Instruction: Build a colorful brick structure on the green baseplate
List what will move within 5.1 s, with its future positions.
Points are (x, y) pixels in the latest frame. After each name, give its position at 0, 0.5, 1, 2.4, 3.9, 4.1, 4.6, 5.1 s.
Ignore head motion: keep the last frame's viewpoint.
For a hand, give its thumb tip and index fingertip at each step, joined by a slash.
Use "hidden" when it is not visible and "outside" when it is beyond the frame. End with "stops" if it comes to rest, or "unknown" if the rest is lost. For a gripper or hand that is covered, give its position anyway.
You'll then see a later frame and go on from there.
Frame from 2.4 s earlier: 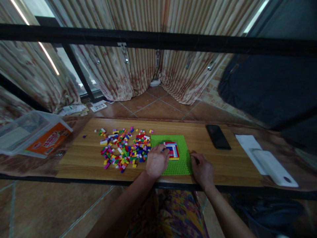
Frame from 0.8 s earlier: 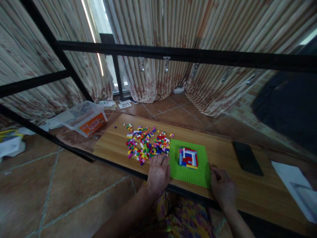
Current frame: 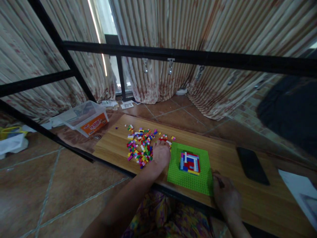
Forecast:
small orange brick: hidden (178, 157) (188, 165) hidden hidden hidden hidden (190, 168)
left hand: (168, 148)/(167, 148) (178, 158)/(180, 159) (187, 169)/(191, 165) (194, 167)/(193, 169) (192, 171)/(194, 170) (191, 174)/(195, 170) (186, 179)/(193, 170) (143, 174)/(144, 166)

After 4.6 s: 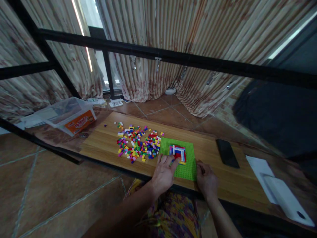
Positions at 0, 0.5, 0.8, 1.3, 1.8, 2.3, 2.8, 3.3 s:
left hand: (173, 169)/(179, 161) (134, 169)/(134, 161) (140, 167)/(128, 150) (142, 159)/(131, 143) (143, 160)/(134, 145) (142, 161)/(134, 149) (142, 160)/(134, 148) (140, 158)/(135, 147)
right hand: (199, 166)/(197, 165) (197, 161)/(197, 161) (162, 162)/(159, 161) (139, 149)/(137, 147) (139, 145)/(139, 144) (144, 144)/(143, 143) (144, 143)/(144, 142) (155, 140)/(154, 139)

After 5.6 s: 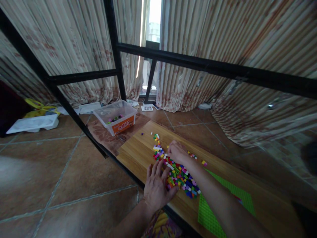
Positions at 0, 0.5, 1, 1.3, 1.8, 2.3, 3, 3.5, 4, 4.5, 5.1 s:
long white brick: hidden hidden (170, 158) (170, 160) (188, 152) (193, 152) (181, 144) (192, 156) outside (243, 225) (227, 205)
pile of colorful bricks: hidden (176, 171) (174, 169) (174, 171) (180, 171) (179, 171) (180, 170) (182, 169) stops
left hand: (177, 187)/(171, 168) (155, 151)/(151, 143) (160, 138)/(161, 138) (166, 144)/(168, 147) (173, 146)/(174, 148) (167, 145)/(167, 143) (176, 196)/(171, 165) (179, 192)/(172, 164) (177, 184)/(172, 164) stops

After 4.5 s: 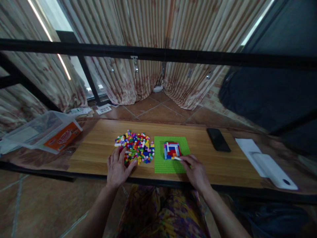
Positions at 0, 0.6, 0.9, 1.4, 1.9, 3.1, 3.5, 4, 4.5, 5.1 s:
long white brick: (178, 159) (168, 153) (168, 153) (167, 152) hidden hidden (167, 153) (171, 161) (174, 156) (177, 155)
left hand: (134, 160)/(126, 148) (134, 160)/(126, 148) (134, 160)/(127, 149) (134, 160)/(127, 149) (134, 160)/(127, 149) (135, 161)/(128, 149) (135, 161)/(127, 149) (134, 160)/(127, 149) (131, 160)/(126, 150) (173, 169)/(176, 156)
right hand: (182, 160)/(178, 159) (171, 156)/(169, 155) (170, 156)/(168, 156) (169, 155)/(165, 155) (166, 156)/(164, 155) (167, 158)/(168, 153) (166, 156)/(167, 154) (174, 167)/(172, 163) (180, 157)/(178, 157) (180, 155)/(179, 156)

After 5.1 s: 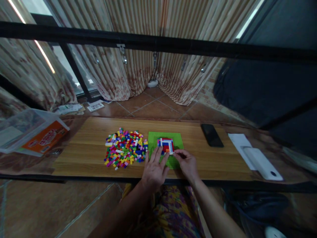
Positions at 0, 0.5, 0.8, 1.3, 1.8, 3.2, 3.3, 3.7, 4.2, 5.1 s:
left hand: (168, 167)/(170, 154) (167, 165)/(170, 153) (167, 165)/(170, 152) (165, 163)/(167, 150) (167, 161)/(168, 150) (166, 161)/(169, 151) (164, 163)/(167, 151) (135, 169)/(136, 157) (120, 165)/(118, 155) (108, 161)/(106, 152)
right hand: (174, 153)/(174, 153) (174, 153)/(173, 154) (173, 153)/(173, 154) (173, 146)/(173, 147) (169, 147)/(171, 146) (172, 149)/(172, 148) (172, 149)/(172, 148) (175, 139)/(175, 137) (160, 134)/(168, 127) (160, 130)/(166, 125)

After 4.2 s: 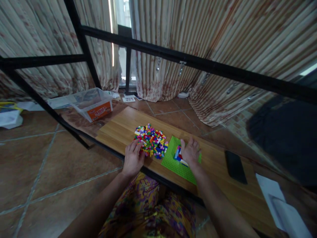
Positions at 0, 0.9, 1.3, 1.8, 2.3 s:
left hand: (143, 151)/(144, 143) (134, 143)/(135, 137) (135, 142)/(135, 137) stops
right hand: (182, 140)/(191, 138) (184, 137)/(190, 135) (175, 144)/(179, 140) (175, 145)/(179, 143) (178, 141)/(182, 139)

